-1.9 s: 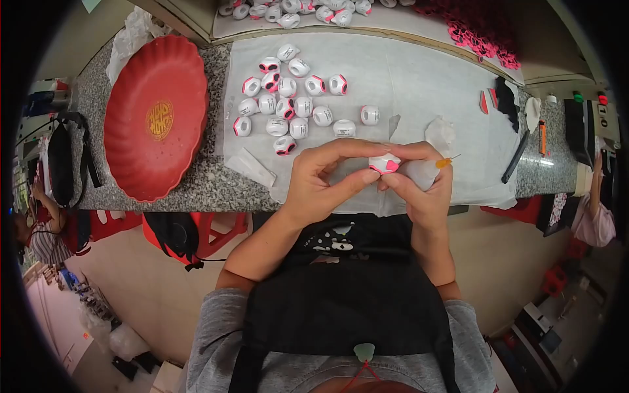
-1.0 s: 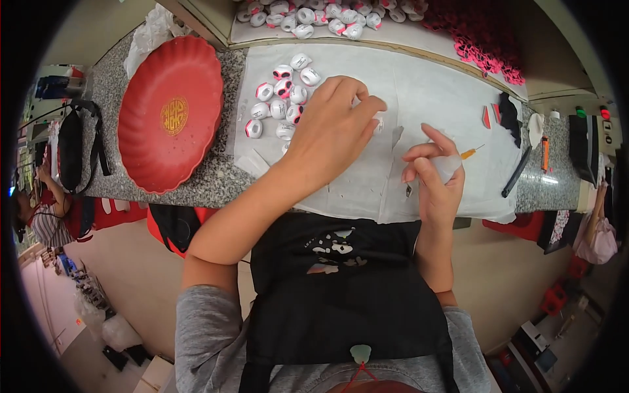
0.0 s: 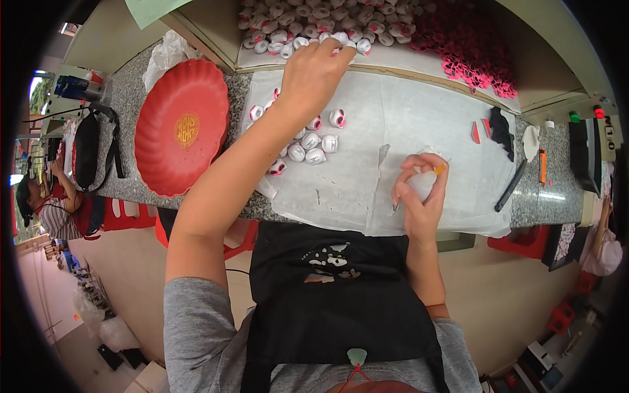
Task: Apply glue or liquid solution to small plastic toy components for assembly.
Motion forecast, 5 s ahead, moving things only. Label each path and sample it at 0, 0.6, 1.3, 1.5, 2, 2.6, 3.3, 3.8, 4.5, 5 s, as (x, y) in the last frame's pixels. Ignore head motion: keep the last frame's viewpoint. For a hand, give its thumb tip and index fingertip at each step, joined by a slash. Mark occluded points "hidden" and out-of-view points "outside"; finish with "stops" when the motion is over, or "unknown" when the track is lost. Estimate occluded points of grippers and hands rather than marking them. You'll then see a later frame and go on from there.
translucent glue bottle with orange needle tip: (421, 184) (448, 187) (407, 214) (407, 216) (411, 216) (405, 217) (443, 177) (436, 56) (442, 168) (412, 178)
white toy head with pink bow: hidden (356, 151) (360, 157) (359, 158) (361, 160) (364, 163) (343, 151) (346, 149) (354, 152) (365, 164)
tiny pink toy sunglasses: hidden hidden hidden hidden hidden hidden hidden hidden (400, 164) (366, 171)
left hand: (338, 63)/(349, 53) (355, 164)/(359, 138) (356, 173)/(354, 142) (357, 172)/(357, 142) (358, 174)/(358, 144) (360, 179)/(365, 151) (346, 169)/(344, 138) (349, 167)/(341, 131) (352, 168)/(349, 135) (359, 173)/(363, 150)
right hand: (401, 183)/(414, 153) (443, 198)/(463, 183) (376, 223)/(421, 208) (376, 224)/(419, 210) (382, 221)/(426, 210) (375, 221)/(418, 210) (432, 179)/(456, 169) (439, 60)/(435, 47) (403, 170)/(411, 162) (376, 177)/(383, 171)

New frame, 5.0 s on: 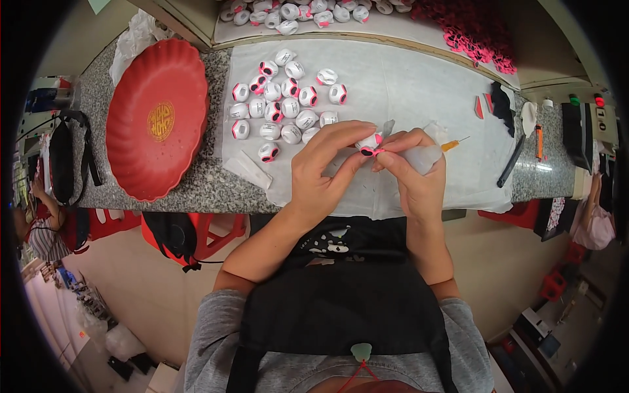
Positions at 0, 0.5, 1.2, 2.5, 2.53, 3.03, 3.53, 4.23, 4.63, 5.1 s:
translucent glue bottle with orange needle tip: (423, 158) (409, 167) (419, 167) (418, 157) (422, 157) (433, 157) (420, 128) (435, 200) stops
white toy head with pink bow: (370, 143) (369, 152) (379, 162) (359, 143) (355, 135) (343, 106) stops
white toy head with pink bow: (327, 77) (327, 77) (327, 77) (327, 77) (327, 77) (330, 67) (350, 126) (353, 135) stops
tiny pink toy sunglasses: (371, 152) (371, 160) (378, 170) hidden hidden hidden hidden hidden hidden hidden
left hand: (362, 155)/(368, 129) (361, 166)/(365, 137) (368, 172)/(376, 151) (367, 163)/(370, 141) (360, 153)/(366, 131) (325, 81)/(326, 70) (346, 139)/(347, 106) (353, 153)/(346, 117) unknown
right hand: (382, 158)/(391, 151) (371, 168)/(383, 141) (374, 177)/(382, 148) (387, 157)/(386, 128) (391, 156)/(391, 125) (424, 163)/(430, 135) (410, 134)/(409, 105) (409, 219)/(456, 191) (391, 222)/(445, 196) (400, 217)/(450, 198)

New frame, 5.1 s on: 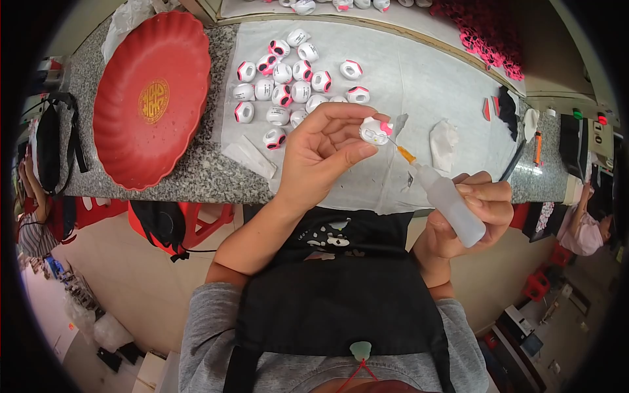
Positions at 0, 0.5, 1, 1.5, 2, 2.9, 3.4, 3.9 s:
translucent glue bottle with orange needle tip: (451, 205) (447, 208) (443, 208) (472, 174) (484, 49) (439, 157) (429, 163) (430, 166)
white toy head with pink bow: (375, 131) (378, 132) (378, 138) (359, 123) (360, 117) (382, 136) (381, 141) (390, 156)
tiny pink toy sunglasses: hidden hidden hidden hidden (466, 41) (385, 148) (382, 149) (389, 164)
left hand: (372, 149)/(369, 110) (376, 152)/(373, 114) (376, 156)/(376, 122) (360, 144)/(354, 107) (359, 138)/(351, 100) (370, 150)/(378, 121) (372, 155)/(377, 126) (378, 168)/(387, 144)
right hand: (420, 217)/(468, 201) (410, 221)/(464, 203) (400, 221)/(460, 203) (451, 183)/(485, 168) (473, 47)/(484, 46) (399, 155)/(406, 146) (390, 159)/(406, 130) (387, 170)/(393, 142)

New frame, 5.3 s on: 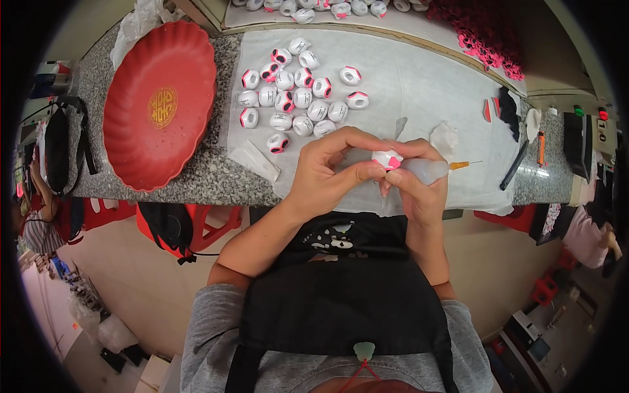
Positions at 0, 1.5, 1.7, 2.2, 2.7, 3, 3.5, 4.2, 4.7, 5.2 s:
translucent glue bottle with orange needle tip: (426, 170) (473, 176) (460, 197) (444, 202) (448, 204) (446, 205) (442, 205) (487, 151) (467, 60) (451, 132)
white toy head with pink bow: (387, 159) (360, 93) stops
white toy head with pink bow: hidden (376, 128) (376, 131) (375, 132) (377, 134) (378, 136) (380, 140) (365, 133) (367, 131) (377, 143)
left hand: (380, 170)/(385, 148) (374, 144)/(372, 106) (373, 150)/(371, 110) (371, 150)/(369, 111) unknown
right hand: (392, 172)/(392, 145) (471, 187)/(485, 166) (435, 217)/(479, 191) (412, 220)/(462, 198) (416, 215)/(465, 201) (413, 217)/(464, 202) (408, 216)/(459, 201) (475, 151)/(495, 144) (462, 59)/(464, 49) (413, 126)/(421, 109)

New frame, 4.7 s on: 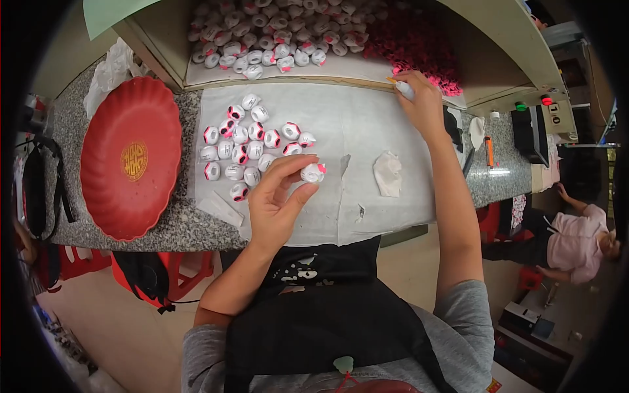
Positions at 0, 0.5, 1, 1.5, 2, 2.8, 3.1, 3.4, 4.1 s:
translucent glue bottle with orange needle tip: (404, 89) (389, 160) (390, 185) (385, 195) (374, 196) stops
white toy head with pink bow: (313, 173) (322, 182) (319, 178) (333, 183) (330, 184) (339, 194) (338, 192) (339, 191) (334, 193)
tiny pink toy sunglasses: hidden (341, 158) (353, 178) (338, 196) (333, 192) (340, 201) stops
left hand: (315, 188)/(311, 159) (322, 197)/(322, 164) (318, 194)/(314, 163) (326, 196)/(331, 175) (328, 197)/(327, 171) (330, 202)/(338, 185) stops
right hand: (399, 89)/(401, 79) (354, 161)/(360, 145) (355, 183)/(360, 172) (349, 198)/(356, 191) (344, 197)/(354, 177) (341, 205)/(342, 183) stops

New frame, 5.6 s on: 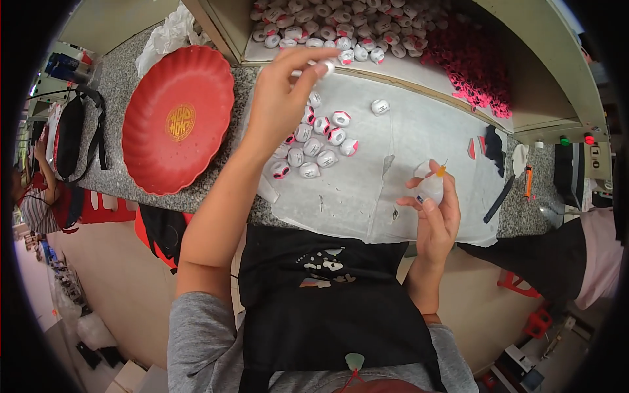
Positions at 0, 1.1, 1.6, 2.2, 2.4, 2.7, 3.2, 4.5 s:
translucent glue bottle with orange needle tip: (430, 187) (445, 215) (425, 223) (429, 227) (427, 227) (428, 228) (423, 227) (436, 95)
white toy head with pink bow: (323, 68) (371, 162) (371, 164) (372, 166) (373, 166) (373, 166) (376, 171) (358, 157)
left hand: (323, 72)/(332, 56) (365, 175)/(367, 143) (365, 177)/(367, 147) (367, 180)/(367, 148) (368, 182)/(368, 149) (368, 182)/(369, 150) (373, 186)/(378, 157) (359, 173)/(356, 143)
right hand: (427, 199)/(432, 169) (435, 224)/(465, 206) (401, 236)/(444, 220) (402, 235)/(446, 226) (400, 236)/(445, 226) (399, 238)/(445, 227) (398, 232)/(440, 225) (438, 96)/(430, 76)

